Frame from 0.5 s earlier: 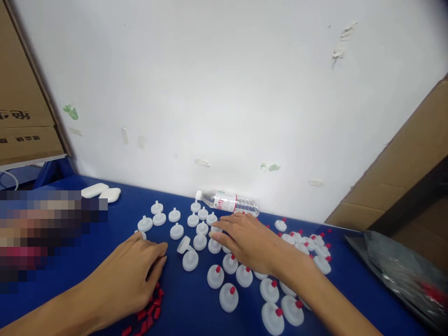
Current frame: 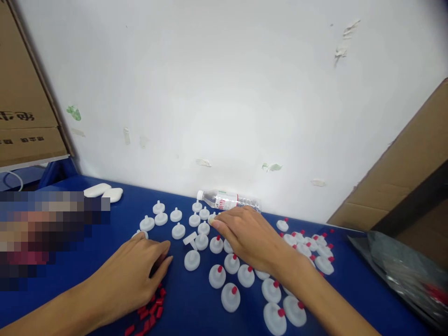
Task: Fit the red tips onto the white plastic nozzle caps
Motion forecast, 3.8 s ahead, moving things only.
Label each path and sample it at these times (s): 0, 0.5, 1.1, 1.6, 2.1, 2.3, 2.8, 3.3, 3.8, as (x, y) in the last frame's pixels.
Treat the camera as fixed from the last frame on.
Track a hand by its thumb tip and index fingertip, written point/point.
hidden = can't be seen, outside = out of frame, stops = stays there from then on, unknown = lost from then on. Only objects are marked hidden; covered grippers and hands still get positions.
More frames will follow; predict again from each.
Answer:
white plastic nozzle cap: hidden (200, 246) (192, 255) (190, 249) (175, 248) (173, 254) (192, 247) (216, 228) (216, 228)
small red tip: hidden (177, 244) (178, 245) (179, 246) hidden hidden hidden (217, 223) hidden
left hand: (174, 253)/(157, 274) (180, 247)/(179, 252) (182, 247)/(180, 270) (179, 246)/(181, 264) (166, 254)/(173, 263) (157, 266)/(171, 252) (166, 254)/(178, 247) (183, 243)/(185, 235) (183, 246)/(181, 251)
right hand: (213, 220)/(225, 240) (196, 252)/(192, 245) (197, 263)/(181, 245) (189, 255)/(180, 246) (175, 257)/(161, 265) (167, 263)/(155, 273) (190, 249)/(173, 253) (217, 225)/(216, 223) (214, 225)/(210, 228)

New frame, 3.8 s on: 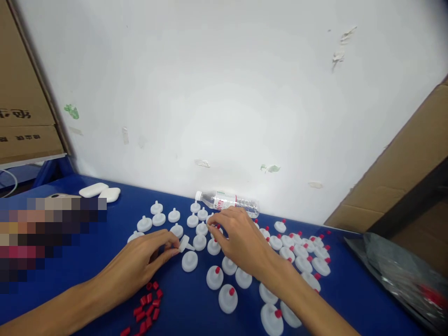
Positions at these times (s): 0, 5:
left hand: (180, 248)/(177, 253) (176, 268)/(178, 273)

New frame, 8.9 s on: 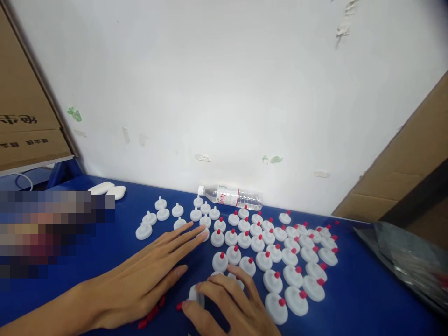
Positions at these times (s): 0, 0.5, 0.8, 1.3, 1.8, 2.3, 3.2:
white plastic nozzle cap: (196, 300) (202, 318) (206, 307) (206, 308) hidden hidden hidden
white plastic nozzle cap: (203, 234) (194, 243) (186, 251) (182, 254) (196, 271) (209, 316) (204, 328)
small red tip: (179, 306) (185, 317) (193, 308) (209, 302) hidden hidden hidden
left hand: (185, 265)/(203, 233) (175, 253)/(202, 246) (177, 247)/(196, 249) (185, 247)/(190, 248) (188, 266)/(191, 271) (179, 257)/(181, 265) (170, 285)/(172, 288)
right hand: (200, 307)/(188, 304) (196, 317)/(203, 304) (201, 305)/(208, 300) (206, 299)/(205, 293) (209, 310)/(212, 277) (209, 306)/(211, 299) (222, 306)/(206, 305)

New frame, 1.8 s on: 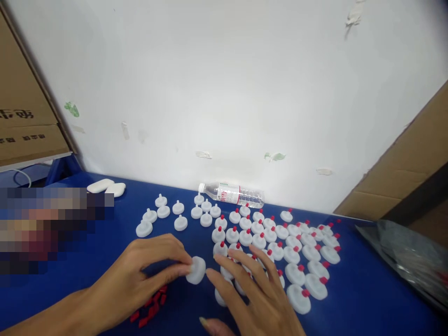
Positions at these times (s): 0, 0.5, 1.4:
white plastic nozzle cap: (196, 271) (210, 317) (204, 328)
left hand: (188, 266)/(191, 270) (179, 255)/(180, 264) (170, 284)/(172, 288)
right hand: (210, 311)/(213, 276) (211, 307)/(212, 299) (224, 306)/(207, 305)

